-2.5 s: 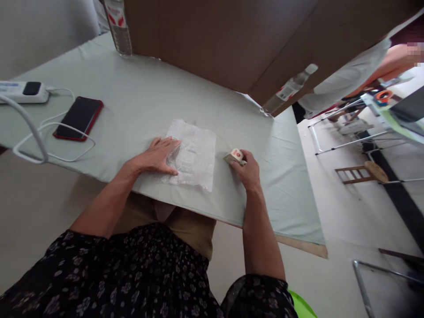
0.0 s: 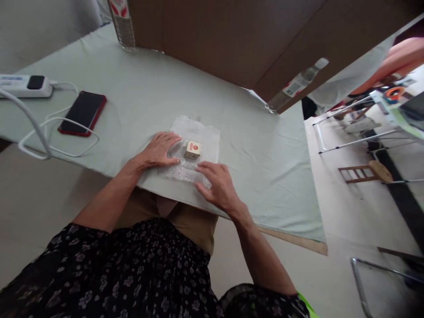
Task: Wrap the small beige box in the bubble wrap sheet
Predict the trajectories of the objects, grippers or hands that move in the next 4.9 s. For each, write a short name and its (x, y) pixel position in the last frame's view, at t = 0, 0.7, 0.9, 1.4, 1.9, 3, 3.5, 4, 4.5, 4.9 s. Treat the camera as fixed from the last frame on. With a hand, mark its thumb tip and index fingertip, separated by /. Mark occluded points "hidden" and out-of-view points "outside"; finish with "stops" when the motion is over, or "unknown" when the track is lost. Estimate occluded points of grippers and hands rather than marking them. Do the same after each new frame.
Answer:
small beige box: (193, 150) (193, 150) (193, 150) (193, 155) (187, 154) (185, 151) (191, 154) (194, 156) (199, 158) (200, 158)
bubble wrap sheet: (193, 152) (196, 142) (196, 140) (196, 144) (197, 142) (196, 139) (202, 141) (204, 149) (203, 146) (200, 143)
left hand: (178, 161)/(182, 141) (190, 150)/(187, 149) (190, 143)/(186, 145) (192, 148)/(186, 149) (185, 146)/(182, 139) (178, 146)/(173, 146) (184, 154)/(192, 155) (194, 154)/(192, 153) (196, 157)/(196, 156) (195, 157)/(197, 155)
right hand: (195, 180)/(192, 170) (207, 147)/(203, 151) (197, 146)/(201, 142) (199, 149)/(200, 152) (189, 155)/(188, 154) (188, 153)/(186, 147) (195, 157)/(191, 149) (219, 161)/(225, 153) (208, 153)/(217, 139) (198, 149)/(205, 135)

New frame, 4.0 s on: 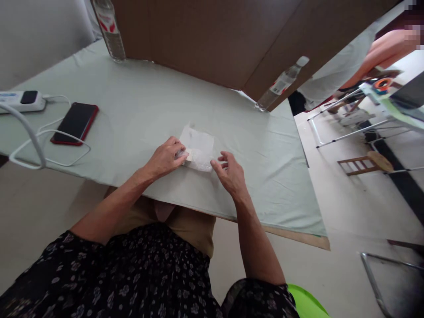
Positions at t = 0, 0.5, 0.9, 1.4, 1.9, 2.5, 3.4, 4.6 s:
bubble wrap sheet: (197, 150) (195, 148) (192, 144) (189, 144) (190, 148) (190, 150) (189, 154) (186, 154)
left hand: (186, 156)/(185, 155) (189, 158)/(189, 158) (188, 159)/(190, 156) (187, 155)/(187, 145) (187, 158)/(192, 150) (187, 158)/(192, 151) (183, 157)/(185, 145) (186, 157)/(185, 141)
right hand: (212, 161)/(218, 153) (200, 154)/(209, 140) (190, 150)/(197, 136) (190, 161)/(186, 137) (197, 147)/(195, 136) (184, 136)/(189, 138) (189, 151)/(189, 151) (186, 158)/(185, 151)

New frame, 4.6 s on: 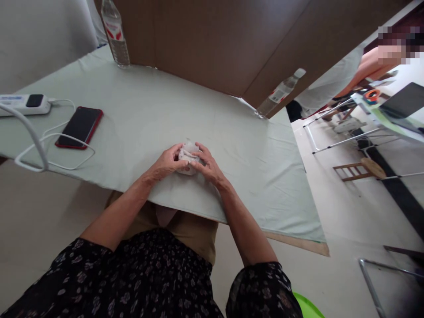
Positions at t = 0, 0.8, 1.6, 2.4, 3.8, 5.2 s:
small beige box: (186, 163) (188, 164) (188, 162) (190, 162) (189, 153) (190, 162)
left hand: (189, 162)/(187, 145) (188, 158)/(186, 145) (188, 156)/(189, 151) (187, 155)/(188, 154) (185, 156)/(184, 145) (191, 157)/(190, 152)
right hand: (189, 163)/(187, 156) (192, 157)/(192, 145) (191, 148)/(190, 145) (190, 170)/(195, 145) (193, 152)/(191, 151) (210, 125)/(208, 128)

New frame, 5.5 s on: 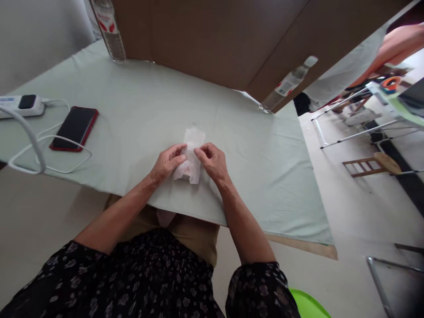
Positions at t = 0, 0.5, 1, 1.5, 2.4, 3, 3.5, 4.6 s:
small beige box: (186, 170) (186, 170) (186, 170) (186, 170) (186, 170) (190, 160) (234, 152) (234, 151)
bubble wrap sheet: (189, 158) (192, 157) (197, 154) (196, 154) (192, 150) (190, 161) (190, 161) (185, 154)
left hand: (187, 156)/(188, 147) (184, 154)/(180, 153) (165, 150)/(164, 151) (173, 152)/(171, 155) (177, 151)/(177, 144) (176, 167)/(185, 153) (183, 175)/(187, 161) (187, 166)/(188, 148)
right hand: (193, 149)/(198, 155) (208, 145)/(207, 150) (216, 145)/(218, 144) (216, 145)/(217, 143) (206, 154)/(202, 155) (192, 165)/(195, 152) (231, 154)/(238, 148) (205, 159)/(204, 149)

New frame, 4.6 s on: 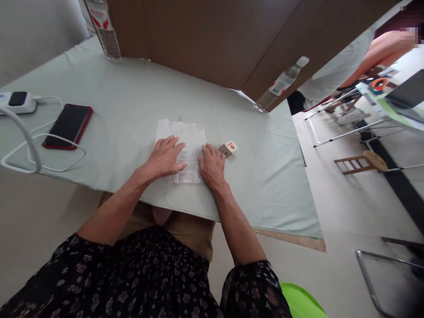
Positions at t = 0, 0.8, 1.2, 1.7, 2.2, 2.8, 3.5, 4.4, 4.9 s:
small beige box: (229, 149) (229, 149) (229, 149) (229, 149) (229, 148) (185, 151) stops
bubble wrap sheet: (182, 152) (182, 153) (182, 153) (183, 153) (183, 153) (183, 153) (183, 153) (184, 151) (182, 141)
left hand: (184, 164)/(184, 146) (181, 157)/(178, 143) (180, 159)/(178, 144) (179, 156)/(176, 140) (175, 163)/(177, 145) (175, 163)/(176, 142) (175, 163)/(177, 142) (175, 152)/(176, 145) (177, 148)/(174, 147)
right hand: (201, 157)/(200, 147) (185, 146)/(185, 134) (194, 145)/(198, 138) (205, 159)/(205, 151) (228, 152)/(233, 144) (188, 157)/(186, 140) (189, 158)/(185, 141) (192, 168)/(186, 169) (188, 145)/(189, 146)

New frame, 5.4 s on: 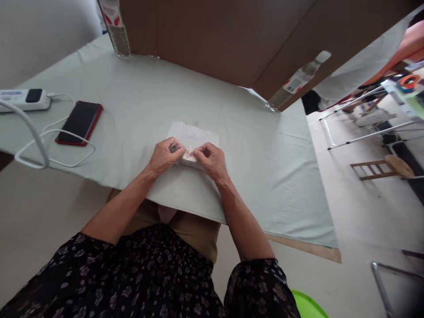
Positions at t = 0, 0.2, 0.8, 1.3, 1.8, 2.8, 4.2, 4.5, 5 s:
bubble wrap sheet: (193, 145) (193, 145) (193, 144) (192, 145) (191, 143) (191, 144) (201, 149) stops
left hand: (185, 149)/(179, 151) (184, 149)/(179, 152) (184, 149)/(179, 152) (176, 148)/(175, 148) (171, 150)/(161, 147) (171, 149)/(166, 153) (189, 157)/(193, 155) stops
right hand: (195, 151)/(197, 154) (196, 151)/(200, 156) (189, 157)/(187, 156) (189, 155)/(188, 151) (190, 156)/(186, 154) (192, 157)/(185, 153) (215, 151)/(215, 147) (210, 157)/(219, 150) (207, 158)/(217, 151)

